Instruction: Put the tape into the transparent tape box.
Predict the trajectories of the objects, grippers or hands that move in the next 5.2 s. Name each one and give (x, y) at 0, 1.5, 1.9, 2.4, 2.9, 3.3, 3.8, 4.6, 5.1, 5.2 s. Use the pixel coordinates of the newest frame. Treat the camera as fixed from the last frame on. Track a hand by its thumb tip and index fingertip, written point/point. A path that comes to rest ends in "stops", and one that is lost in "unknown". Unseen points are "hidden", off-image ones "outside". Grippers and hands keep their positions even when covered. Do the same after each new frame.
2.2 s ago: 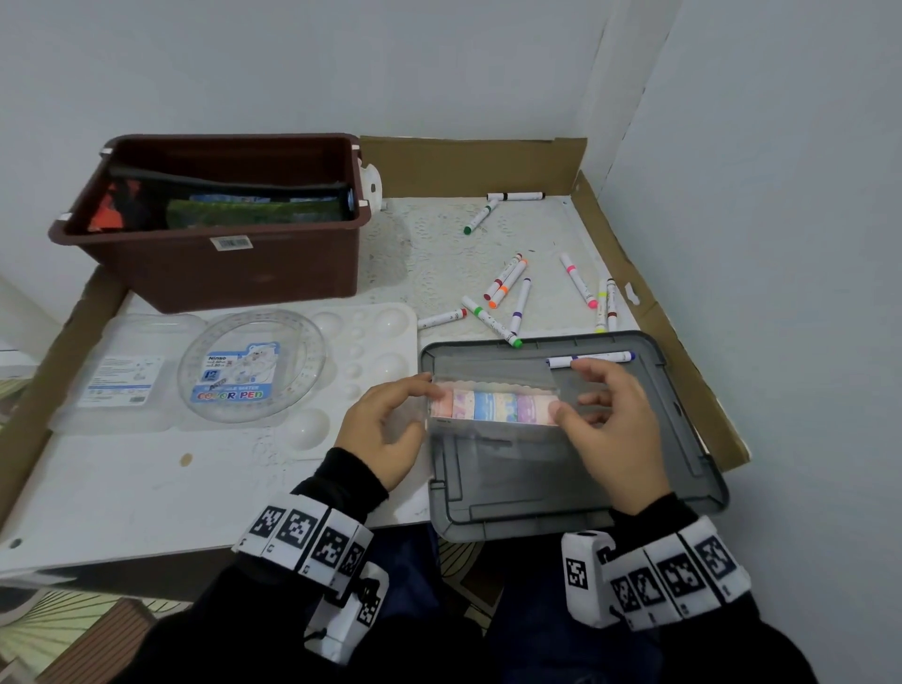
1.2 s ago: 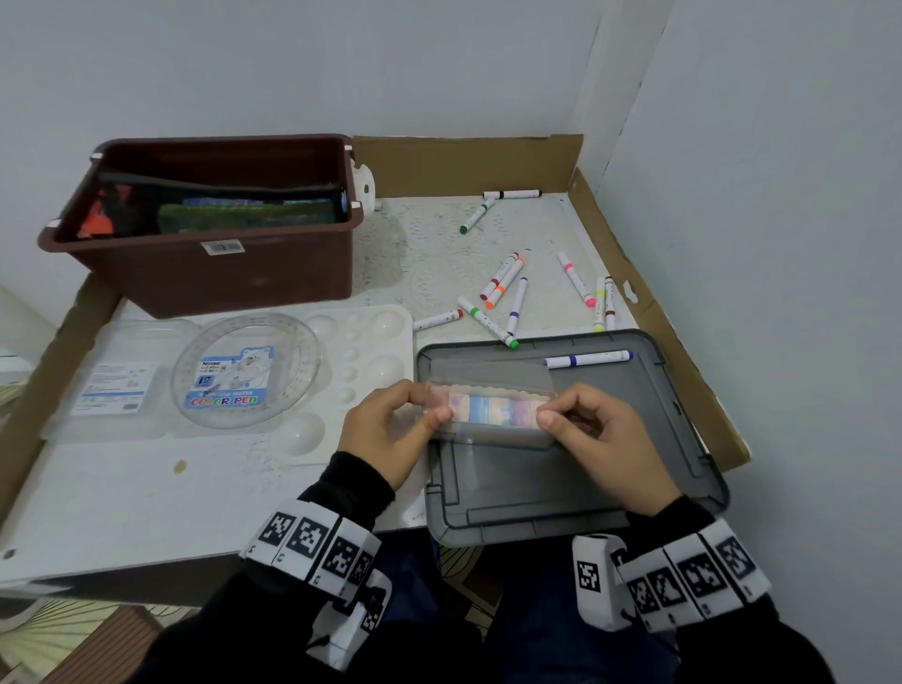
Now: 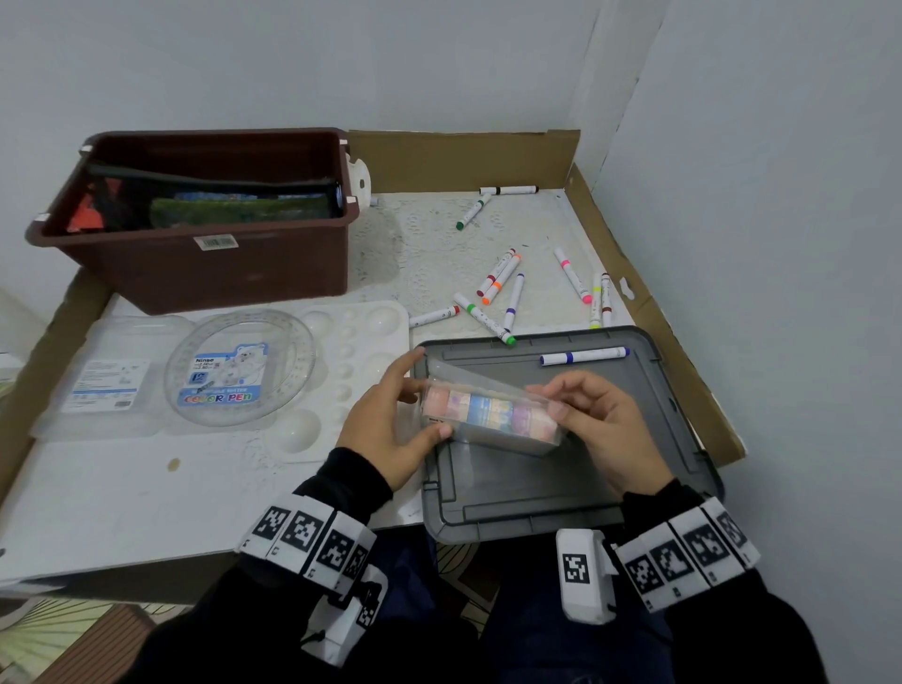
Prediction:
left hand: (450, 428)/(430, 350) (442, 408)/(446, 385) (441, 410)/(445, 389) (442, 409)/(443, 395) (441, 404)/(443, 391) (443, 406)/(444, 389) (445, 407)/(446, 388) (449, 408)/(450, 394) (466, 418)/(482, 393) (470, 419)/(482, 401)
right hand: (547, 410)/(547, 398) (538, 441)/(527, 415) (536, 437)/(525, 412) (535, 440)/(524, 415) (533, 438)/(523, 407) (531, 441)/(522, 412) (531, 442)/(521, 412) (530, 441)/(521, 414) (528, 445)/(520, 415) (538, 441)/(521, 409)

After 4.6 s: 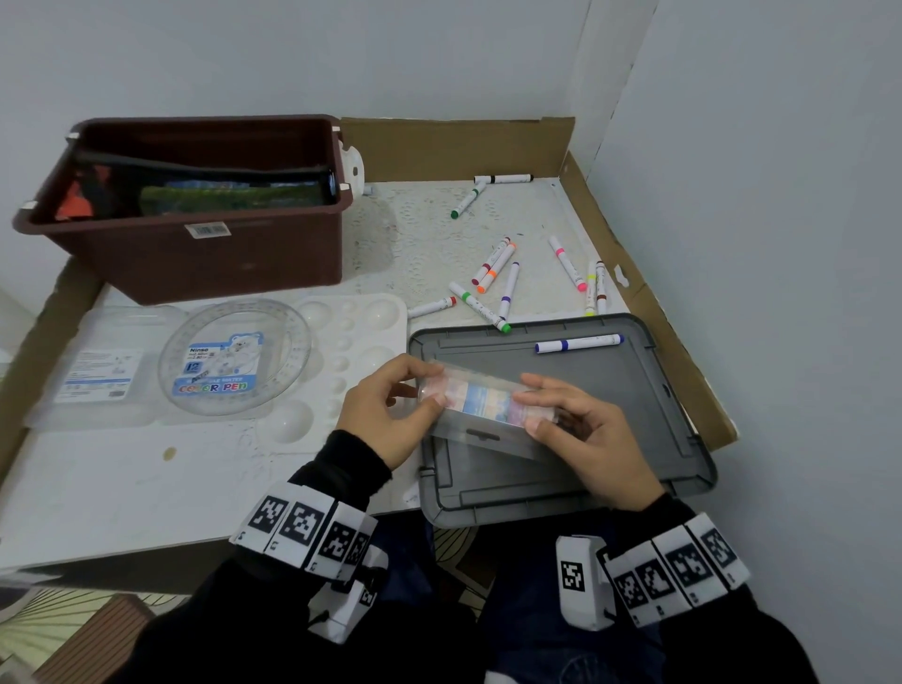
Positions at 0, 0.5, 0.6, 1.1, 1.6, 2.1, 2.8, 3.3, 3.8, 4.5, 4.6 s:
left hand: (445, 395)/(445, 380) (462, 404)/(478, 379) (466, 405)/(478, 387) (471, 398)/(482, 383) (458, 406)/(479, 394) (434, 398)/(446, 389) (442, 402)/(445, 386) (418, 384)/(442, 346) (423, 383)/(430, 386) (425, 382)/(441, 383) (423, 381)/(439, 384)
right hand: (526, 426)/(516, 399) (523, 430)/(515, 400) (534, 426)/(516, 394) (547, 423)/(536, 381) (538, 439)/(528, 399) (543, 436)/(529, 394) (538, 431)/(528, 400) (540, 422)/(532, 380) (531, 427)/(525, 388) (538, 424)/(528, 386) (538, 423)/(529, 385)

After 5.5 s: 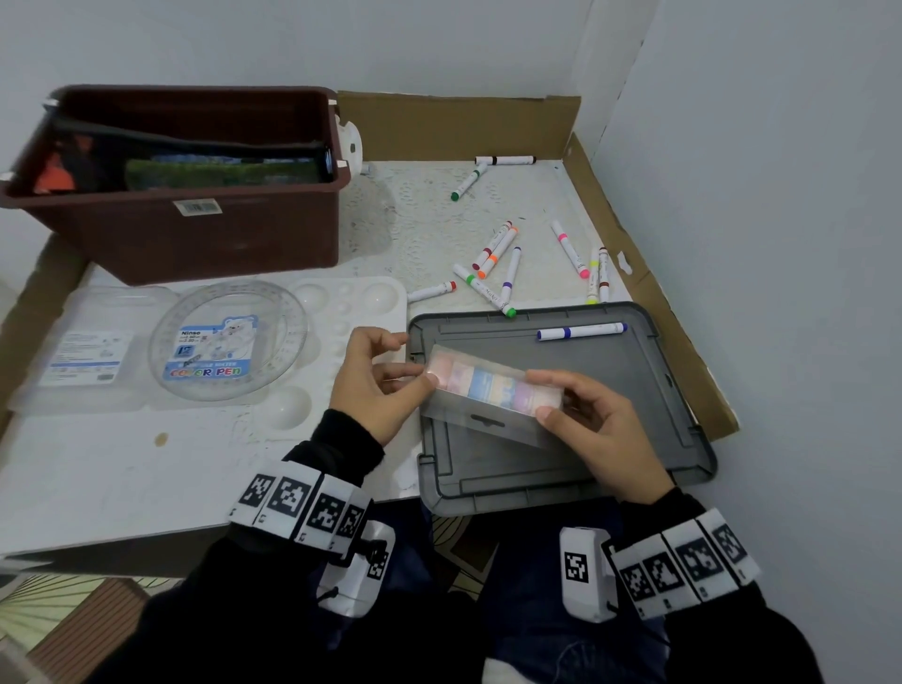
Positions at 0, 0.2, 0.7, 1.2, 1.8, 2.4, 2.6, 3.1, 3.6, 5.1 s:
clear box of pastel tape rolls: (493, 392) (493, 391) (493, 392) (484, 393) (328, 220) (166, 82) (153, 119) (131, 143) (130, 139) (135, 150)
round clear plastic dish: (227, 340) (227, 340) (227, 340) (227, 340) (227, 340) (227, 340) (227, 340) (227, 340) (227, 340) (208, 333)
left hand: (429, 375)/(404, 351) (431, 378)/(444, 336) (436, 371)/(441, 340) (428, 346)/(439, 317) (155, 155)/(164, 131) (121, 174)/(146, 195) (126, 182)/(150, 200) (84, 133)/(68, 104) (100, 158)/(75, 108) (76, 231)/(41, 181)
right hand: (538, 411)/(529, 379) (540, 411)/(528, 378) (546, 400)/(541, 375) (531, 419)/(537, 380) (350, 224)/(338, 171) (160, 57)/(181, 66) (149, 99)/(182, 100) (130, 134)/(167, 130) (129, 143)/(153, 122) (214, 329)/(184, 303)

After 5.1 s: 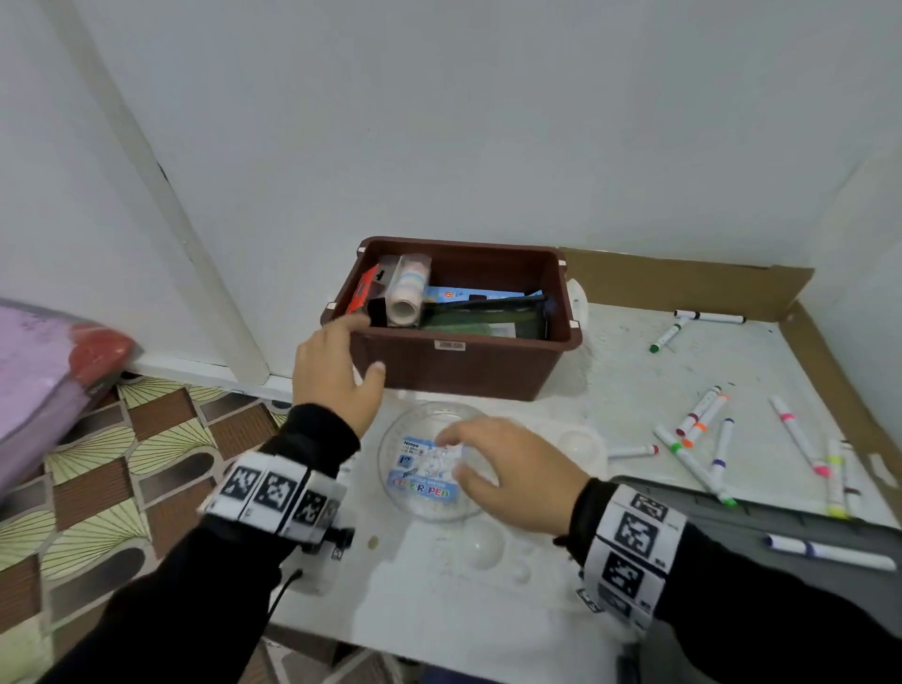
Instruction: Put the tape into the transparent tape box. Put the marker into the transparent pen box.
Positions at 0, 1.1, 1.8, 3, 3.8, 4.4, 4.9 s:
transparent hinged pen box: (381, 463) (407, 452) (618, 499) (836, 660) (726, 642) (739, 650) (739, 650)
round clear plastic dish: (440, 460) (536, 461) hidden (596, 522) stops
dark gray bin lid: (768, 585) (768, 585) (768, 585) (768, 585) (724, 650) (753, 665) (753, 665)
blue marker: (832, 553) (832, 553) (832, 553) (832, 553) (832, 553) (777, 552) (891, 536)
light green marker: (693, 464) (693, 464) (693, 464) (693, 464) (693, 464) (693, 464) (673, 445)
left hand: (375, 361)/(364, 321) (351, 445)/(317, 414) (597, 399)/(646, 408) (716, 677)/(706, 583) (614, 664)/(608, 568) (679, 453)/(669, 444) (675, 458)/(657, 448)
right hand: (454, 463)/(433, 432) (531, 544)/(534, 475) (633, 483)/(633, 413) outside outside/(835, 645) (827, 549)/(790, 539) (891, 583)/(901, 588)

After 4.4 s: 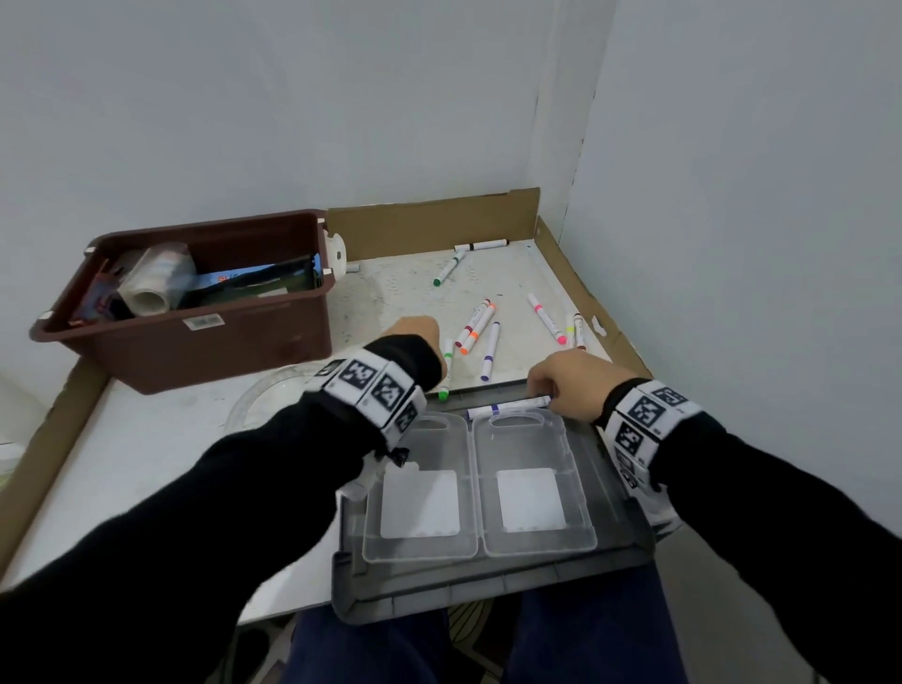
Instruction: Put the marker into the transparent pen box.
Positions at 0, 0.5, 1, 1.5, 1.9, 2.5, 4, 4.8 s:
blue marker: (509, 408) (547, 358) (570, 476) (571, 499) (557, 511) (552, 513) (550, 508) (547, 506)
light green marker: (445, 369) (445, 355) (522, 418) (515, 491) (490, 489) (491, 494) (533, 503) (533, 508)
left hand: (435, 358)/(432, 354) (447, 366)/(435, 363) (519, 424)/(514, 426) (518, 503)/(512, 504) (493, 498)/(487, 500) (492, 501)/(487, 499) (534, 509)/(545, 454) (515, 502)/(526, 471)
right hand: (551, 394)/(531, 397) (574, 398)/(577, 399) (572, 511)/(577, 500) (564, 497)/(555, 447) (541, 509)/(544, 431) (542, 500)/(540, 434) (545, 495)/(536, 430) (544, 494)/(530, 438)

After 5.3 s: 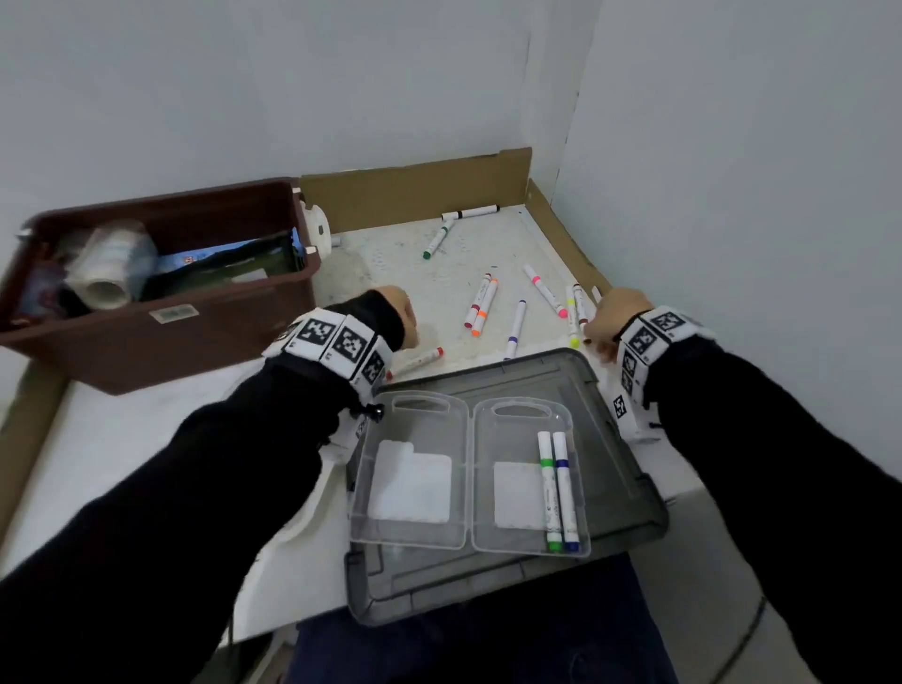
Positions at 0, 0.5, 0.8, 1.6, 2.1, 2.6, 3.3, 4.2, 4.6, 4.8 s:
red marker: (414, 362) (421, 367) (437, 314) (494, 457) (485, 478) (496, 484) (521, 492) stops
brown marker: (581, 312) (582, 267) (624, 290) (542, 486) (535, 492) stops
left hand: (418, 336)/(409, 326) (391, 373)/(388, 361) (414, 317)/(409, 321) (496, 417)/(509, 377) (477, 437)/(487, 400) (493, 442)/(502, 408) (524, 496)/(519, 429) (527, 507)/(515, 432) (507, 424)/(502, 413) (506, 357)/(488, 353)
right hand: (584, 324)/(596, 337) (597, 281)/(606, 294) (652, 264)/(659, 256) (539, 453)/(534, 415) (530, 505)/(526, 432) (525, 515)/(521, 435) (525, 517)/(525, 436) (526, 517)/(523, 435) (543, 382)/(549, 389) (553, 323)/(575, 334)

